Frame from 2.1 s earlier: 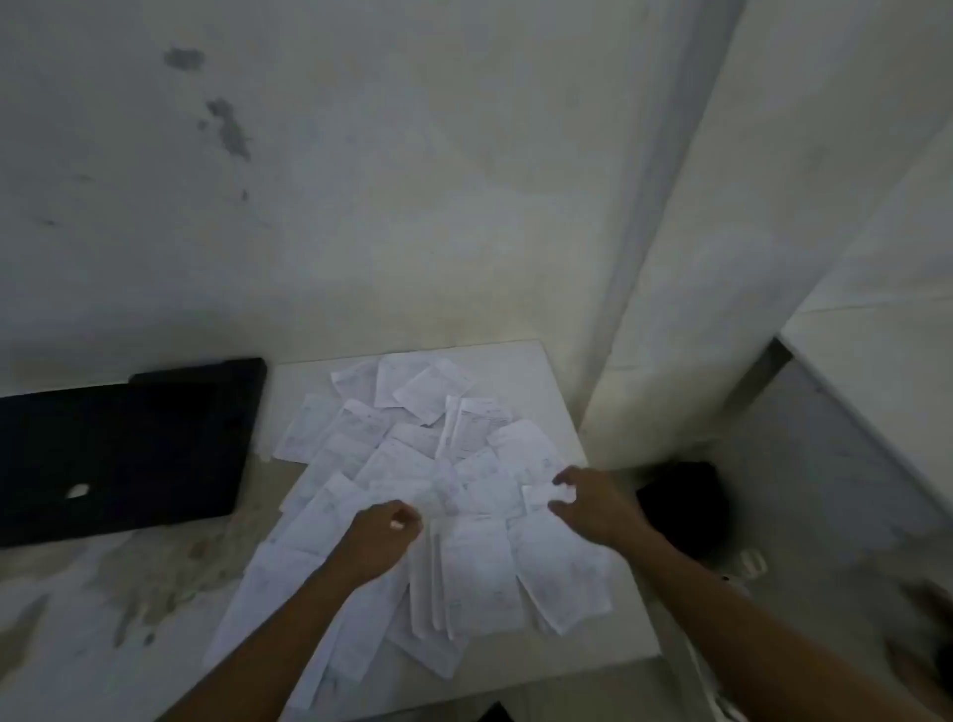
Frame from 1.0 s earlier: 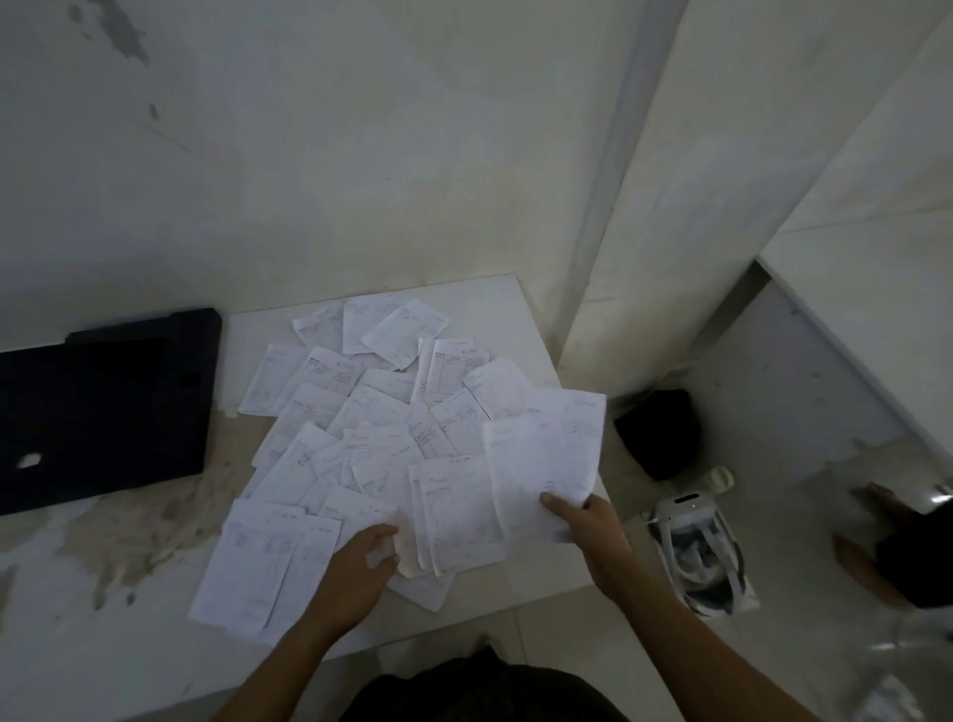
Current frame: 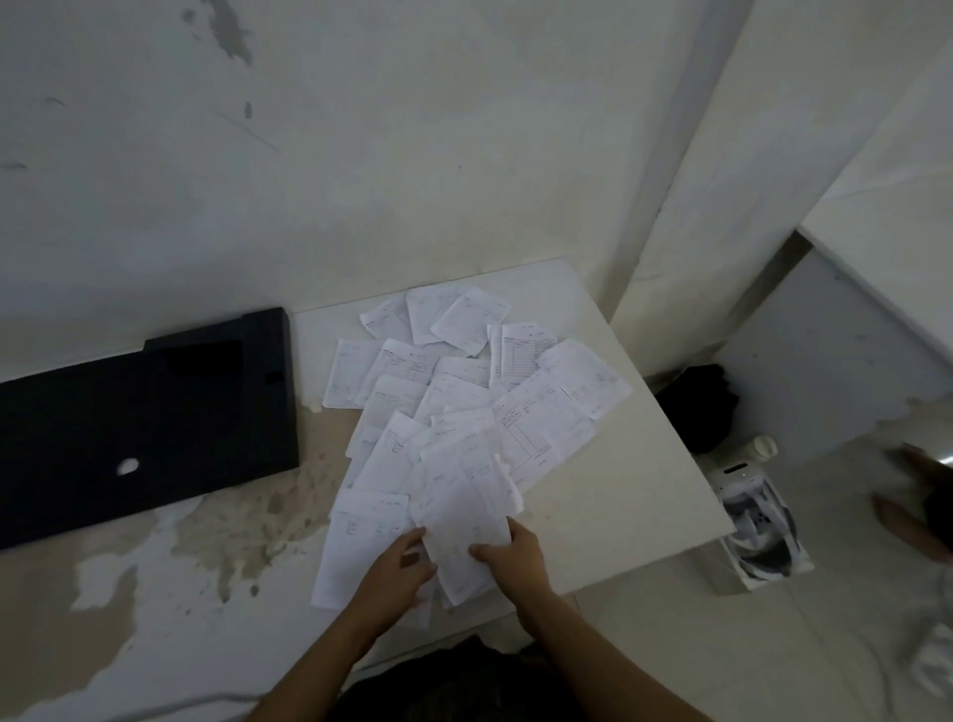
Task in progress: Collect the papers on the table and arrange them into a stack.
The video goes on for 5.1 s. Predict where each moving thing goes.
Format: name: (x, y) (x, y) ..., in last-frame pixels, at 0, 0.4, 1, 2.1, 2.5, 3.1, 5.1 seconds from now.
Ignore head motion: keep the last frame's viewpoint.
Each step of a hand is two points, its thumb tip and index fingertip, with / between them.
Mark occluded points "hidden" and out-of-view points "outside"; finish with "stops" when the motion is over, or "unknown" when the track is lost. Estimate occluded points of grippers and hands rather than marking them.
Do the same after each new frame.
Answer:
stack of white paper receipts: (465, 524) (502, 483) (372, 442) (367, 491) (357, 489) (348, 472) (384, 489)
left hand: (438, 561)/(427, 529) (397, 554)/(394, 530) (376, 454)/(378, 426) (361, 471)/(357, 461) (359, 469)/(366, 456) (341, 460)/(353, 447) (342, 501)/(348, 474)
right hand: (472, 551)/(475, 530) (519, 521)/(527, 500) (410, 458)/(425, 420) (387, 465)/(410, 433) (407, 416)/(403, 424) (488, 366)/(483, 372) (407, 475)/(409, 486)

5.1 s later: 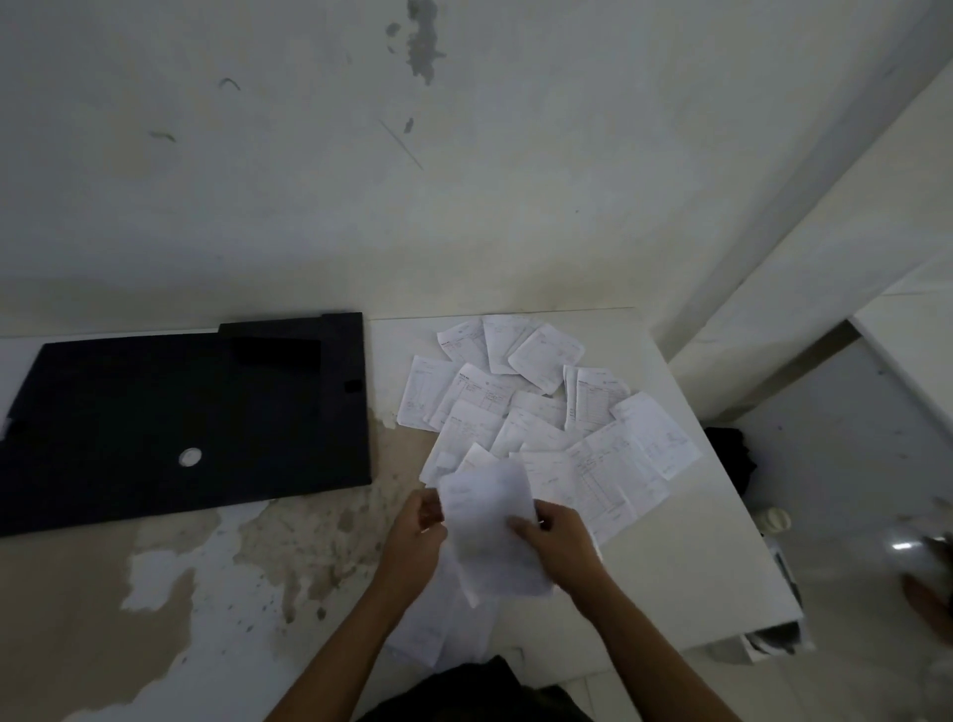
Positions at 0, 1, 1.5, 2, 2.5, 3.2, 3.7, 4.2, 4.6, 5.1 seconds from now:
stack of white paper receipts: (491, 531) (431, 603) (514, 575) (546, 567) (637, 510) (634, 466) (605, 485) (599, 482) (606, 461) (557, 456)
white paper receipt: (424, 622) (405, 670) hidden hidden hidden hidden hidden hidden hidden hidden
left hand: (438, 535)/(445, 506) (380, 607)/(376, 570) (388, 604)/(391, 572) (390, 588)/(389, 558) (597, 451)/(610, 461) (609, 478)/(621, 468) (594, 500)/(572, 493) (590, 484)/(583, 483) (594, 449)/(583, 434) (544, 448)/(544, 431)
right hand: (510, 518)/(508, 528) (438, 606)/(451, 589) (537, 577)/(548, 569) (566, 576)/(577, 554) (652, 495)/(654, 444) (651, 460)/(647, 469) (622, 503)/(617, 469) (627, 492)/(618, 465) (638, 434)/(633, 451) (618, 356)/(617, 371)

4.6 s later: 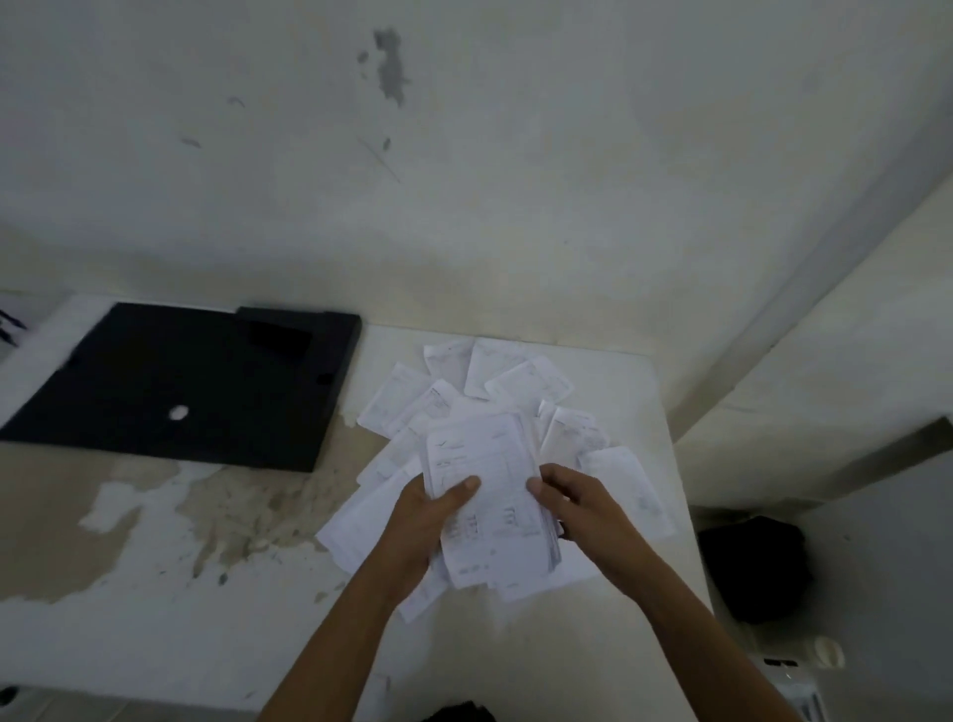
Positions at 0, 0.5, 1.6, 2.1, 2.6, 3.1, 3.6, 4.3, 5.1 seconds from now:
stack of white paper receipts: (488, 499) (424, 478) (320, 451) (388, 495) (477, 485) (528, 483) (515, 538) (509, 533) (589, 529)
left hand: (476, 483)/(481, 466) (408, 466)/(425, 450) (312, 414)/(330, 409) (391, 438)/(398, 431) (470, 458)/(481, 462) (519, 491)/(512, 501) (512, 547)/(500, 527) (504, 545)/(509, 540) (447, 557)/(449, 536)
right hand: (530, 478)/(519, 494) (506, 386)/(501, 401) (374, 382)/(364, 392) (441, 392)/(438, 401) (545, 393)/(540, 407) (544, 482)/(539, 467) (517, 573)/(537, 522) (523, 543)/(520, 472) (596, 537)/(616, 532)

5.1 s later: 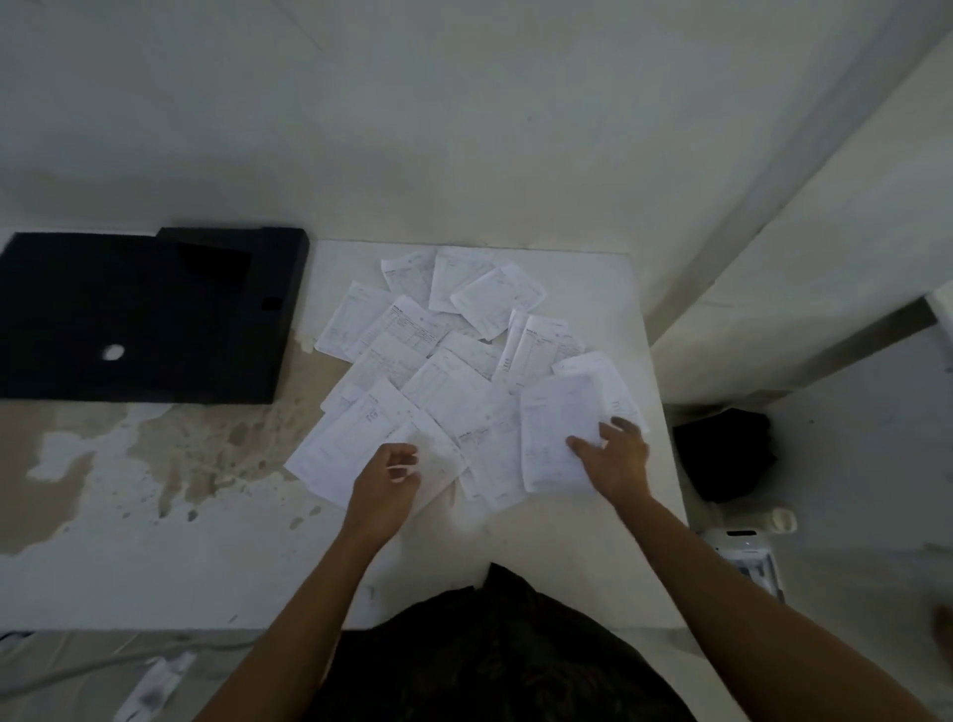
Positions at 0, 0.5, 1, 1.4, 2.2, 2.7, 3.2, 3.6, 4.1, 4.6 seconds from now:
stack of white paper receipts: (561, 433) (559, 430) (493, 450) (466, 445) (506, 430) (481, 394) (457, 395) (461, 371) (374, 381) (389, 419)
white paper receipt: (608, 387) (588, 387) hidden hidden hidden hidden hidden hidden hidden hidden
left hand: (417, 473)/(417, 453) (443, 504)/(438, 465) (435, 512)/(424, 459) (417, 506)/(410, 454) (326, 507)/(335, 458) (367, 414)/(383, 413) (354, 340)/(389, 349) (274, 301)/(300, 307) (310, 303)/(360, 324) (366, 430)/(369, 415)
right hand: (568, 441)/(589, 434) (572, 439)/(592, 424) (499, 451)/(524, 435) (488, 452)/(489, 451) (513, 452)/(541, 419) (487, 412)/(517, 373) (467, 413)/(492, 378) (468, 382)/(488, 369) (391, 361)/(413, 346) (404, 431)/(405, 402)

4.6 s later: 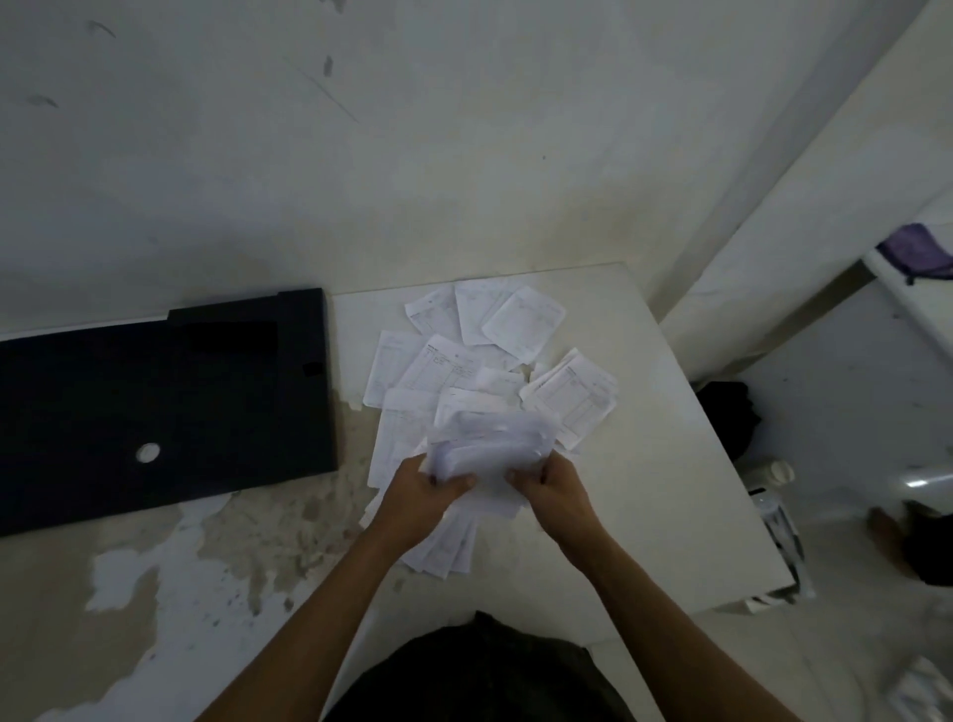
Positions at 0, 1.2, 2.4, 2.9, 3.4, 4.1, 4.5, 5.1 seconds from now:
stack of white paper receipts: (490, 459) (505, 470) (549, 448) (499, 463) (494, 456) (492, 461) (473, 467) (499, 478)
left hand: (473, 475)/(464, 459) (444, 425)/(449, 432) (406, 407)/(395, 409) (474, 423)/(461, 419) (488, 464)/(469, 437) (485, 469)/(477, 453) (486, 477)/(481, 448) (498, 509)/(486, 487)
right hand: (509, 467)/(503, 440) (519, 452)/(518, 444) (554, 442)/(547, 427) (506, 450)/(511, 425) (519, 467)/(521, 445) (515, 464)/(542, 404) (481, 496)/(457, 438) (499, 499)/(516, 466)

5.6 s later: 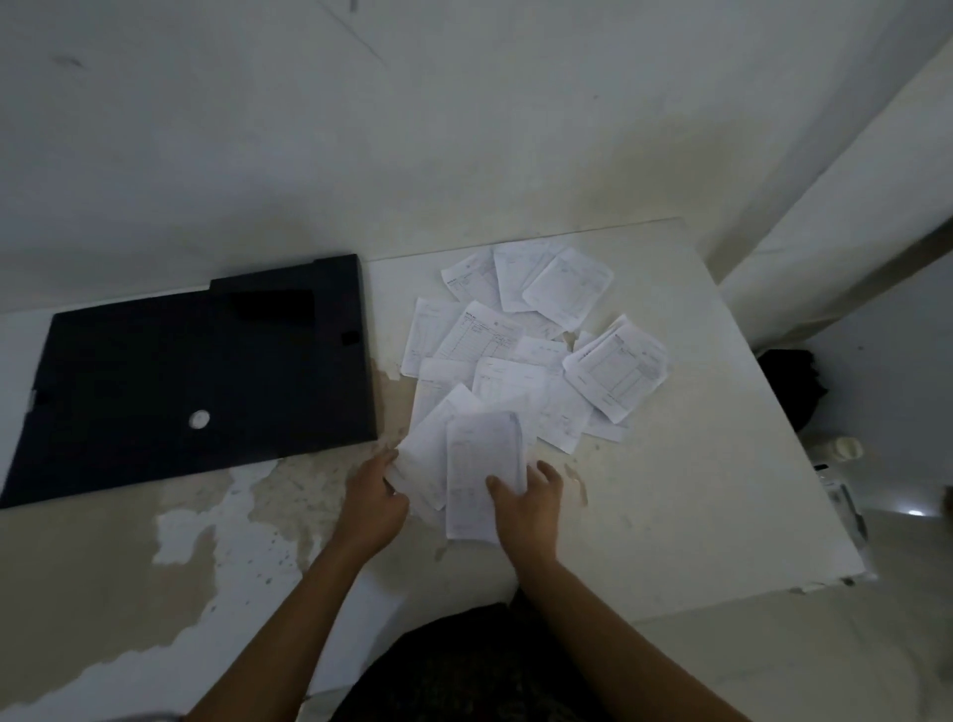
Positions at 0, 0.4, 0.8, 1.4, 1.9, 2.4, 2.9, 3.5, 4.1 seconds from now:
stack of white paper receipts: (484, 475) (452, 473) (537, 463) (606, 372) (637, 377) (574, 404) (549, 405) (620, 381) (613, 385)
small pile of printed receipts: (616, 368) (616, 368) (616, 368) (647, 332) (661, 321) hidden hidden hidden hidden
left hand: (410, 479)/(417, 463) (400, 501)/(410, 464) (410, 487)/(395, 456) (502, 477)/(482, 436) (505, 476)/(471, 430) (496, 444)/(469, 426) (483, 456)/(446, 424) (575, 353)/(592, 357) (592, 395)/(584, 378)
right hand: (491, 478)/(503, 471) (466, 484)/(481, 475) (549, 470)/(549, 470) (623, 376)/(637, 376) (648, 383)/(666, 360) (582, 404)/(588, 402) (555, 415)/(562, 408) (633, 391)/(611, 371) (628, 393)/(616, 378)

